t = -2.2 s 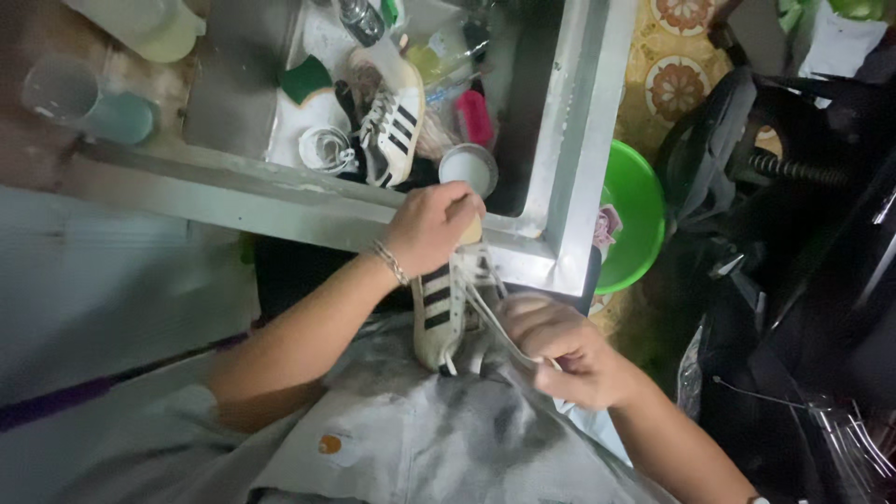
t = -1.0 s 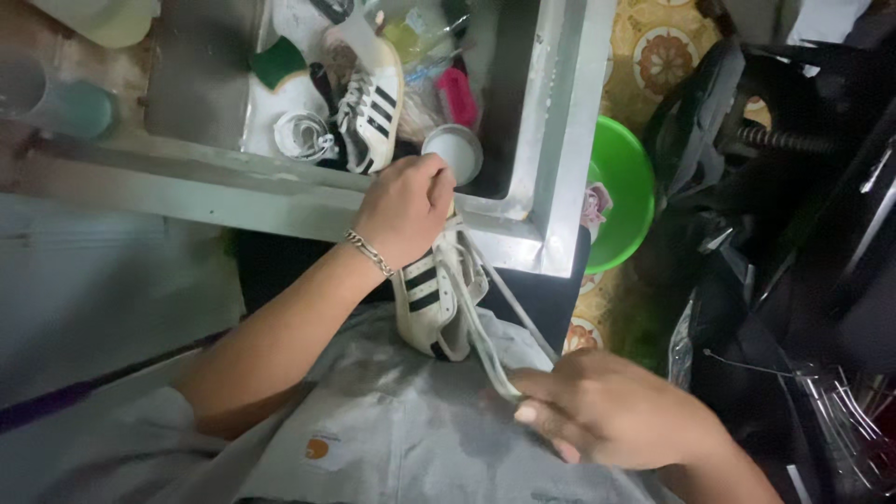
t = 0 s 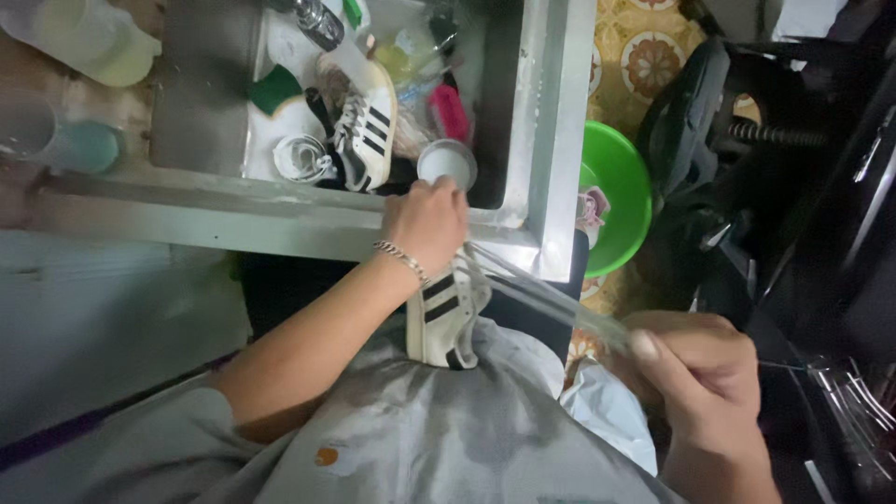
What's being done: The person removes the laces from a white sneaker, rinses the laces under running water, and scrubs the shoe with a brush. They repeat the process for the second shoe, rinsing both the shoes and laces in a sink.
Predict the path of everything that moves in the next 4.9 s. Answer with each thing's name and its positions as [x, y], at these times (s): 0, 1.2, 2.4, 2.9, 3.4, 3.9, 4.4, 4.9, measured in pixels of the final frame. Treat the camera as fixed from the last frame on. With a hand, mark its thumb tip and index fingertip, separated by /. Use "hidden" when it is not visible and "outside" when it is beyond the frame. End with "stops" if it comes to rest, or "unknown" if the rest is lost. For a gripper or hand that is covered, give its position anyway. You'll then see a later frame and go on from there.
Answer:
white sneaker with black stripes: [447, 298] [450, 304] [467, 295] [459, 288] [450, 307] [451, 303] [450, 307] [444, 290]
white shoelace: [560, 305] [625, 355] [668, 336] [497, 246] [461, 259] [466, 261] [477, 260] [479, 226]
left hand: [461, 194]/[449, 203] [483, 206]/[471, 210] [467, 260]/[515, 224] [447, 264]/[490, 181] [455, 282]/[486, 222] [449, 279]/[483, 225] [457, 275]/[482, 217] [431, 263]/[458, 204]
right hand: [633, 335]/[682, 399] [660, 459]/[659, 471] [723, 426]/[679, 426] [503, 239]/[495, 235] [453, 272]/[473, 256] [463, 271]/[480, 263] [465, 271]/[491, 265] [500, 180]/[491, 210]

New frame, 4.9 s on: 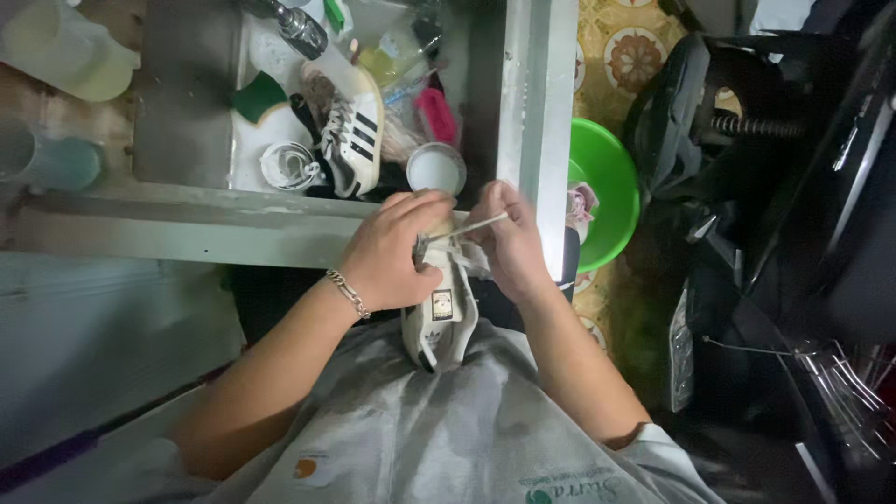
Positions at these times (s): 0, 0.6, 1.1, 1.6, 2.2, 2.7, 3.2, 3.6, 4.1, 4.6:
white sneaker with black stripes: [441, 294] [430, 291] [426, 288] [425, 291] [419, 298] [431, 296] [421, 279] [420, 162] [361, 66] [361, 66]
white shoelace: [473, 228] [508, 237] [586, 220] [506, 264] [500, 262] [559, 280] [614, 298] [655, 311] [639, 296] [499, 204]
left hand: [427, 268]/[451, 207] [406, 268]/[416, 235] [401, 264]/[408, 242] [400, 262]/[395, 224] [397, 265]/[425, 230] [405, 266]/[434, 228] [408, 284]/[390, 216] [395, 128]/[377, 111] [511, 294]/[502, 315] [473, 195]/[486, 201]
right hand: [492, 182]/[485, 212] [596, 181]/[550, 243] [675, 198]/[679, 199] [424, 254]/[418, 250] [416, 286]/[434, 289] unknown

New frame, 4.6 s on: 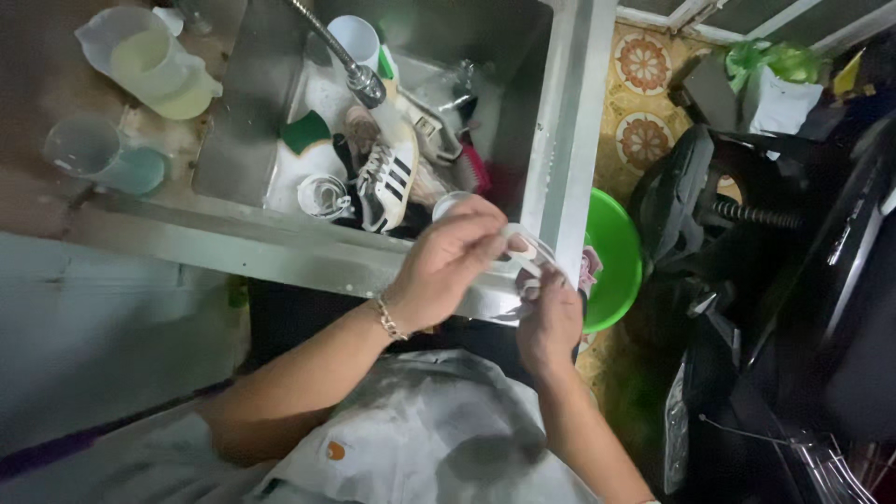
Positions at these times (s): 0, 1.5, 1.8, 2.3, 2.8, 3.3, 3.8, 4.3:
white sneaker with black stripes: [388, 171] [441, 151] [487, 166] [502, 160] [488, 159] [455, 224] [450, 273] [446, 288]
white shoelace: [371, 167] hidden hidden hidden [477, 127] [437, 207] [445, 262] [444, 296]
left hand: [509, 240]/[518, 248] [416, 133]/[420, 127] [443, 149]/[444, 150] [258, 59]/[217, 16] [227, 52]/[210, 15] [433, 249]/[430, 187] [433, 314]/[441, 298] [450, 326]/[444, 298]
right hand: [552, 263]/[529, 267] [467, 238]/[485, 209] [438, 203]/[488, 170] [465, 191]/[493, 162] [485, 189]/[466, 164] [475, 257]/[453, 220] [461, 322]/[496, 267] [494, 306]/[491, 310]

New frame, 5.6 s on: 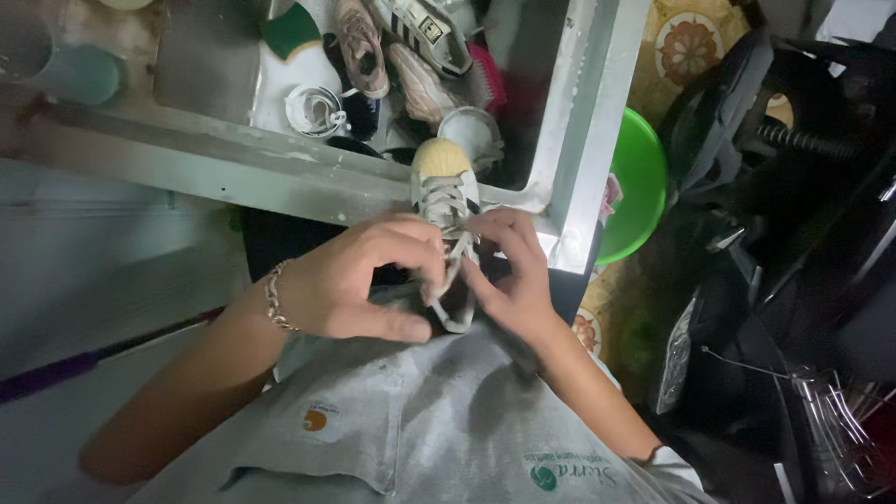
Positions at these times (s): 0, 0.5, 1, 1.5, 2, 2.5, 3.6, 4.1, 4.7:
white sneaker with black stripes: [444, 228] [432, 225] [465, 173] [492, 115] [483, 112] [457, 123] [475, 178] stops
white shoelace: [445, 224] [391, 253] [462, 168] [482, 128] [471, 135] [473, 135] [494, 206] [504, 207] [504, 211]
left hand: [439, 330]/[451, 304] [290, 247]/[316, 284] [379, 225]/[386, 182] [491, 257]/[480, 223] [494, 193]/[483, 146] [469, 186]/[485, 161] [458, 214]/[445, 214] [457, 214]/[442, 222] [464, 216]/[448, 221]
right hand: [460, 256]/[467, 225] [466, 258]/[471, 210] [498, 215]/[499, 187] [519, 188]/[533, 153] [493, 212]/[514, 175] [482, 172]/[485, 166] [513, 210]/[517, 219] [524, 200]/[533, 225] [542, 197]/[552, 226]

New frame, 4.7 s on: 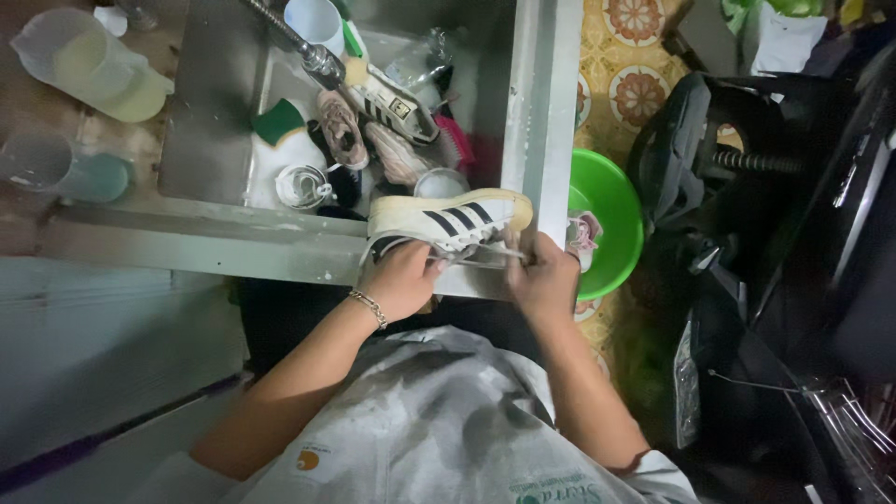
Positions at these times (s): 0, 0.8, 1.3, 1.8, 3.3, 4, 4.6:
white shoelace: [479, 255] [484, 261] [482, 261] [463, 253] [462, 272] [474, 274] [476, 281]
left hand: [443, 264]/[429, 269] [449, 251]/[436, 263] [451, 245]/[433, 253] [450, 252]/[434, 264] [447, 260]/[435, 276] [454, 252]/[444, 248] [465, 259]/[451, 247]
right hand: [511, 238]/[524, 263] [514, 263]/[511, 299] [502, 297]/[519, 283] [469, 245]/[479, 240] [456, 292]/[490, 298] [525, 286]/[503, 309] [534, 276]/[505, 281]

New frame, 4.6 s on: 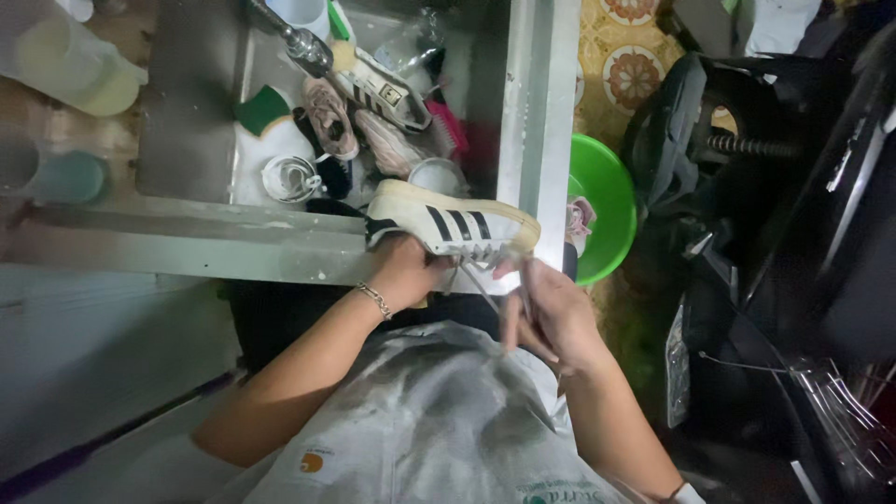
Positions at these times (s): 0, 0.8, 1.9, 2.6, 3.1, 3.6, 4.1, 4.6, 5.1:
white sneaker with black stripes: [452, 223] [454, 217] [449, 219] [452, 217] [445, 190] [442, 192] [429, 213] [425, 212] [434, 210]
white shoelace: [479, 277] [460, 291] [462, 289] [455, 323] [462, 200] [470, 208] [459, 237] [462, 232] [490, 212]
left hand: [465, 253]/[450, 240] [453, 242]/[449, 238] [456, 241]/[438, 235] [458, 247]/[450, 235] [452, 209]/[449, 194] [441, 224]/[441, 242] [443, 241]/[439, 248] [427, 239]/[427, 242] [448, 229]/[443, 245]
right hand: [538, 272]/[508, 276] [462, 249]/[473, 246] [460, 289]/[461, 277] [756, 224]/[824, 207] [473, 215]/[477, 212] [467, 219]/[482, 210] [466, 238]/[471, 234] [458, 242]/[481, 262] [508, 207]/[527, 233]

